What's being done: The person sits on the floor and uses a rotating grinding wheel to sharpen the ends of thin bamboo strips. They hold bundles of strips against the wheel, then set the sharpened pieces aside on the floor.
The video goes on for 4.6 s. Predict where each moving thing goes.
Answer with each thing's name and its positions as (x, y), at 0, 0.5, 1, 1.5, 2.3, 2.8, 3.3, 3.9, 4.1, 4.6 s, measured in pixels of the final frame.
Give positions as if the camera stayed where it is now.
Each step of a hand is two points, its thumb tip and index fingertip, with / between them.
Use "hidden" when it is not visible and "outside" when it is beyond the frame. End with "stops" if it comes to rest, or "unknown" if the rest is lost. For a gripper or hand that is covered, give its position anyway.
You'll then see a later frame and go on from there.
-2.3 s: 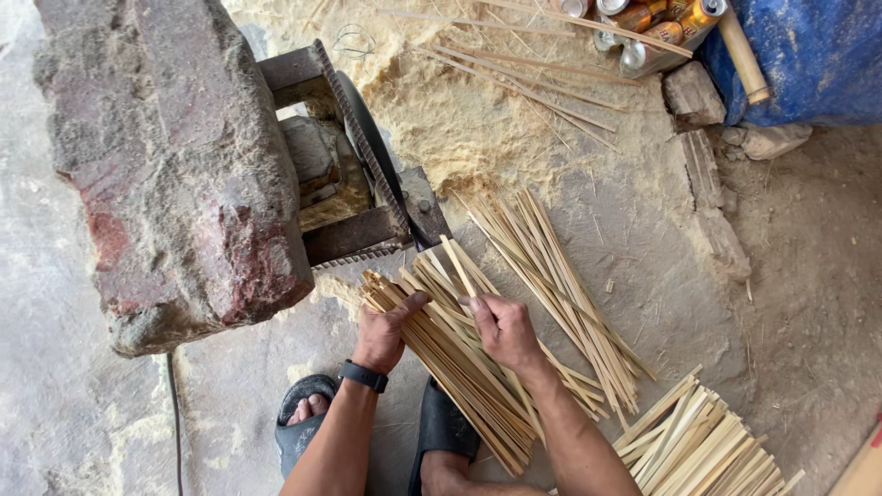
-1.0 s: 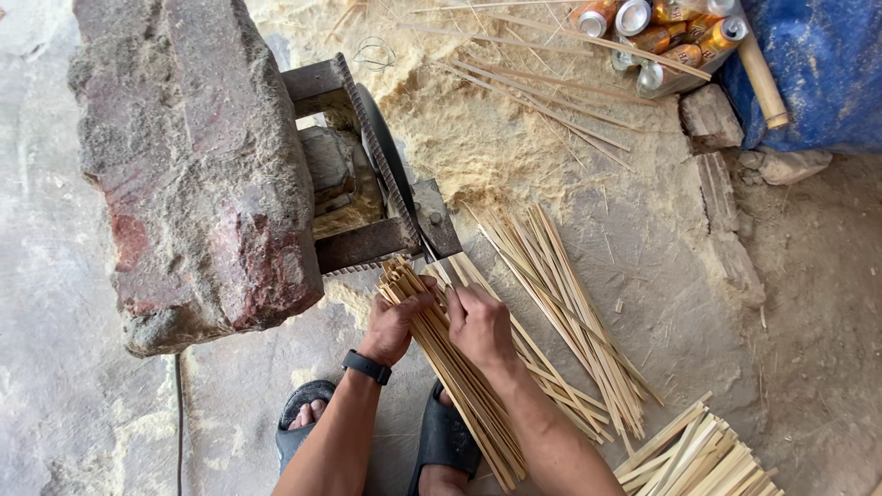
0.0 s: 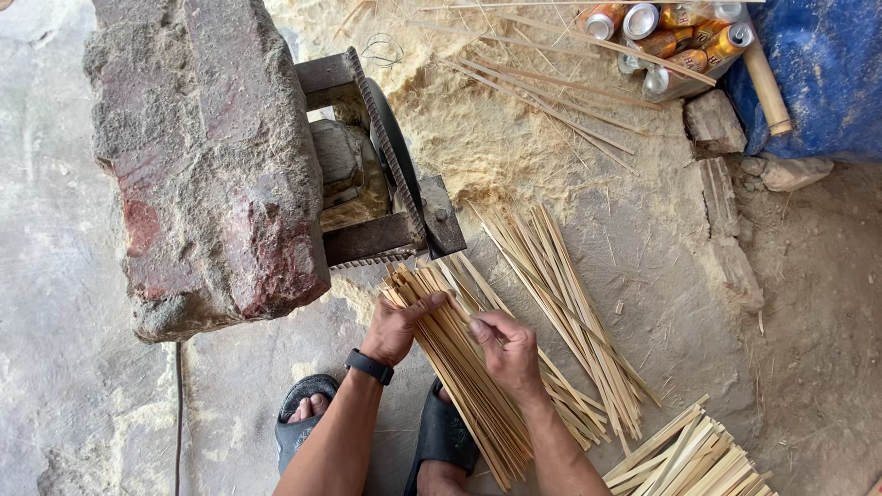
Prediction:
thin bamboo strip: (487, 338) (462, 303) hidden hidden hidden hidden hidden hidden hidden hidden
thin bamboo strip: hidden hidden (484, 339) (461, 302) hidden hidden hidden hidden hidden hidden
thin bamboo strip: hidden hidden hidden hidden hidden hidden hidden hidden (485, 333) (458, 300)
right hand: (475, 324)/(468, 325) (446, 276)/(451, 280) (468, 319)/(465, 315) (445, 272)/(445, 267) (458, 294)/(455, 292) (470, 326)/(486, 306) (469, 302)/(464, 302) (477, 325)/(490, 307) (477, 323)/(473, 307) (442, 273)/(442, 280)

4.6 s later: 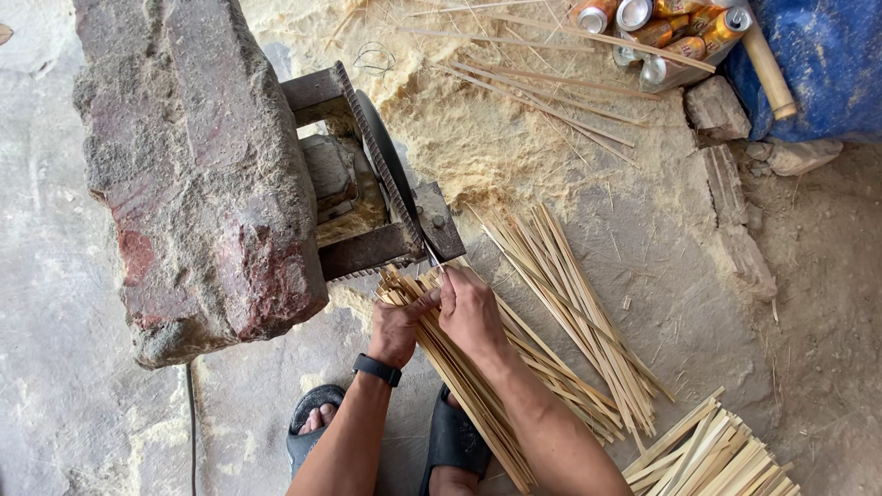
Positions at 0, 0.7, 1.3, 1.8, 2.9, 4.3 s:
thin bamboo strip: hidden (460, 300) (475, 318) hidden hidden hidden
right hand: (443, 280)/(443, 286) (448, 281)/(447, 291) (467, 304)/(465, 293) (479, 321)/(490, 304) (451, 290)/(450, 274) (474, 329)/(468, 325)

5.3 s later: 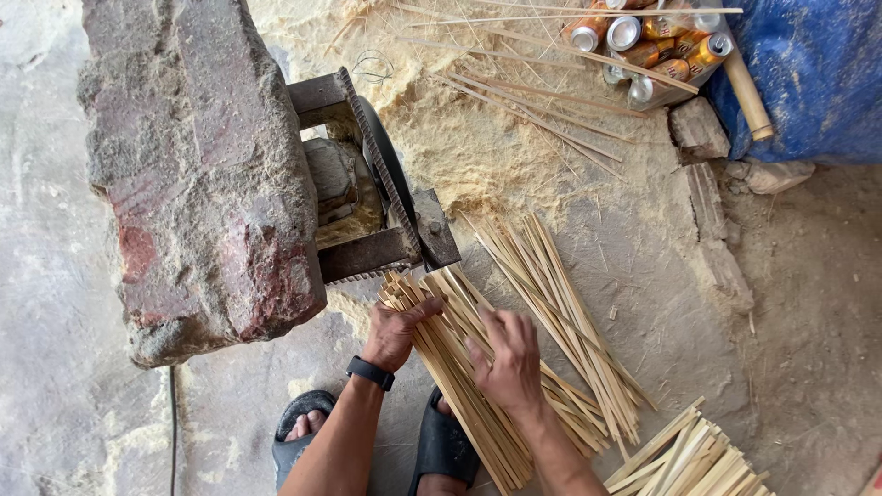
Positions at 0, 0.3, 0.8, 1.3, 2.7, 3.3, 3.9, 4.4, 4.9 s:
thin bamboo strip: hidden hidden hidden hidden hidden hidden (485, 337) (474, 323) (454, 305)
right hand: (474, 338)/(488, 315) (462, 305)/(459, 302) (471, 331)/(483, 312) (440, 284)/(438, 279) (474, 349)/(490, 326) (438, 280)/(437, 278) (480, 330)/(475, 322) (462, 313)/(460, 312) (443, 290)/(444, 302)

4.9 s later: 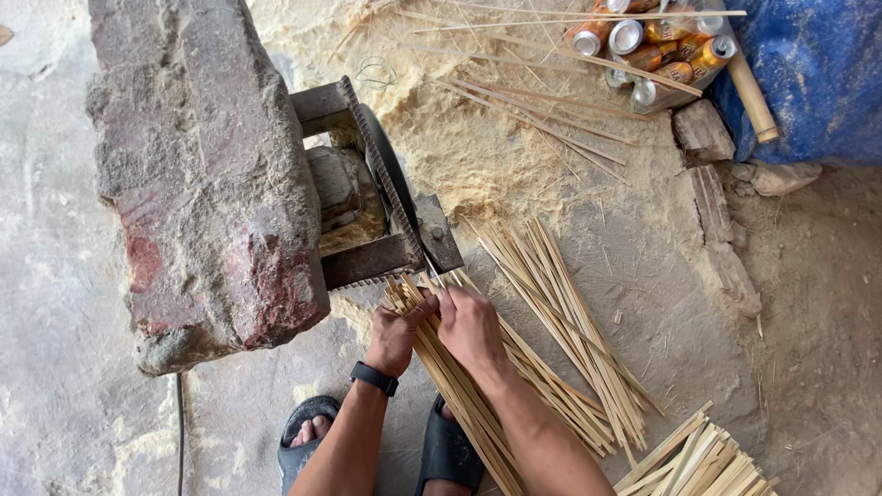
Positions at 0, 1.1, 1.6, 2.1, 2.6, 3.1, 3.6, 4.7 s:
thin bamboo strip: hidden hidden (506, 349) (486, 343) (461, 318) hidden hidden hidden
right hand: (445, 296)/(446, 307) (487, 347)/(477, 345) (494, 339)/(486, 335) (479, 332)/(477, 322) (448, 301)/(449, 291) (470, 325)/(467, 317) (468, 320)/(466, 311) (457, 308)/(453, 320)

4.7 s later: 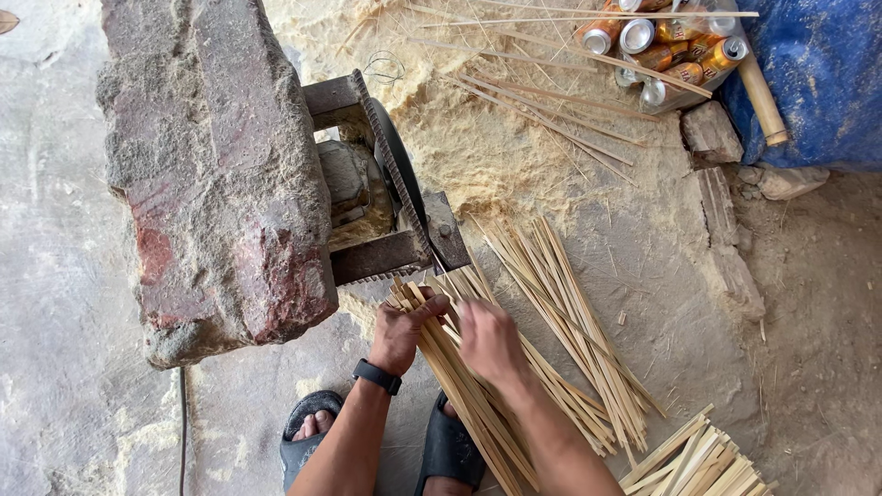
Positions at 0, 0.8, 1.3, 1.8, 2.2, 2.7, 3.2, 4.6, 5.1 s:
right hand: (462, 306)/(457, 319) (462, 311)/(458, 319) (465, 312)/(465, 302) (475, 350)/(486, 327) (467, 315)/(467, 305) (474, 324)/(482, 315) (451, 292)/(450, 291) (470, 347)/(489, 321) (451, 294)/(449, 287)

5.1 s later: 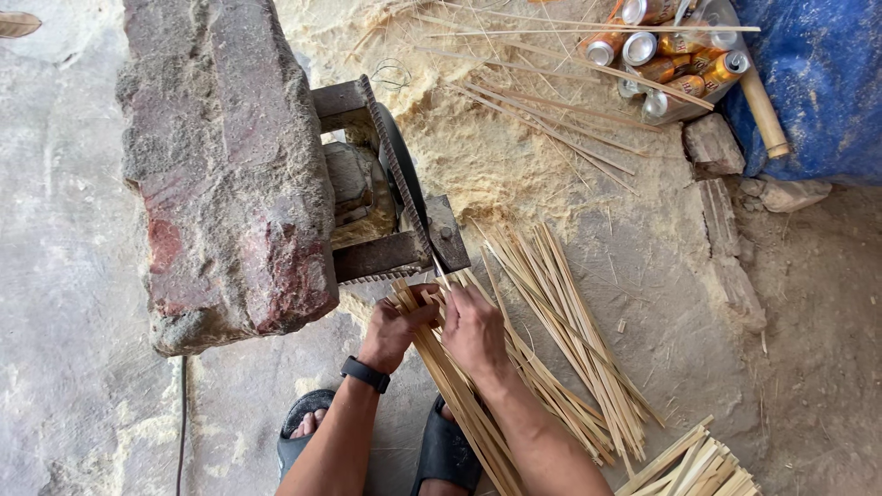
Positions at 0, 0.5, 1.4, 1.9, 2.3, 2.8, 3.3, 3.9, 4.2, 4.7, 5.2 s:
thin bamboo strip: hidden hidden (480, 355) (462, 307) hidden hidden hidden hidden hidden hidden hidden
thin bamboo strip: hidden hidden hidden hidden (478, 352) (459, 312) hidden hidden hidden hidden hidden
thin bamboo strip: hidden hidden hidden hidden hidden hidden (478, 354) (464, 312) (470, 317) hidden hidden
thin bamboo strip: hidden hidden hidden hidden hidden hidden hidden hidden hidden (481, 340) (460, 311)
left hand: (436, 309)/(435, 292) (440, 299)/(441, 290) (447, 314)/(440, 316) (435, 307)/(439, 306) (443, 304)/(443, 299) (443, 315)/(441, 303) (447, 314)/(443, 311) (437, 310)/(436, 303) (438, 313)/(438, 309) (438, 311)/(441, 305) (435, 307)/(439, 300)
right hand: (450, 296)/(449, 289) (472, 339)/(470, 328) (469, 342)/(467, 336) (448, 286)/(445, 284) (465, 342)/(464, 336) (452, 299)/(450, 295) (466, 345)/(466, 336) (456, 298)/(453, 305) (458, 308)/(455, 313) (472, 333)/(470, 326) (448, 292)/(446, 291)

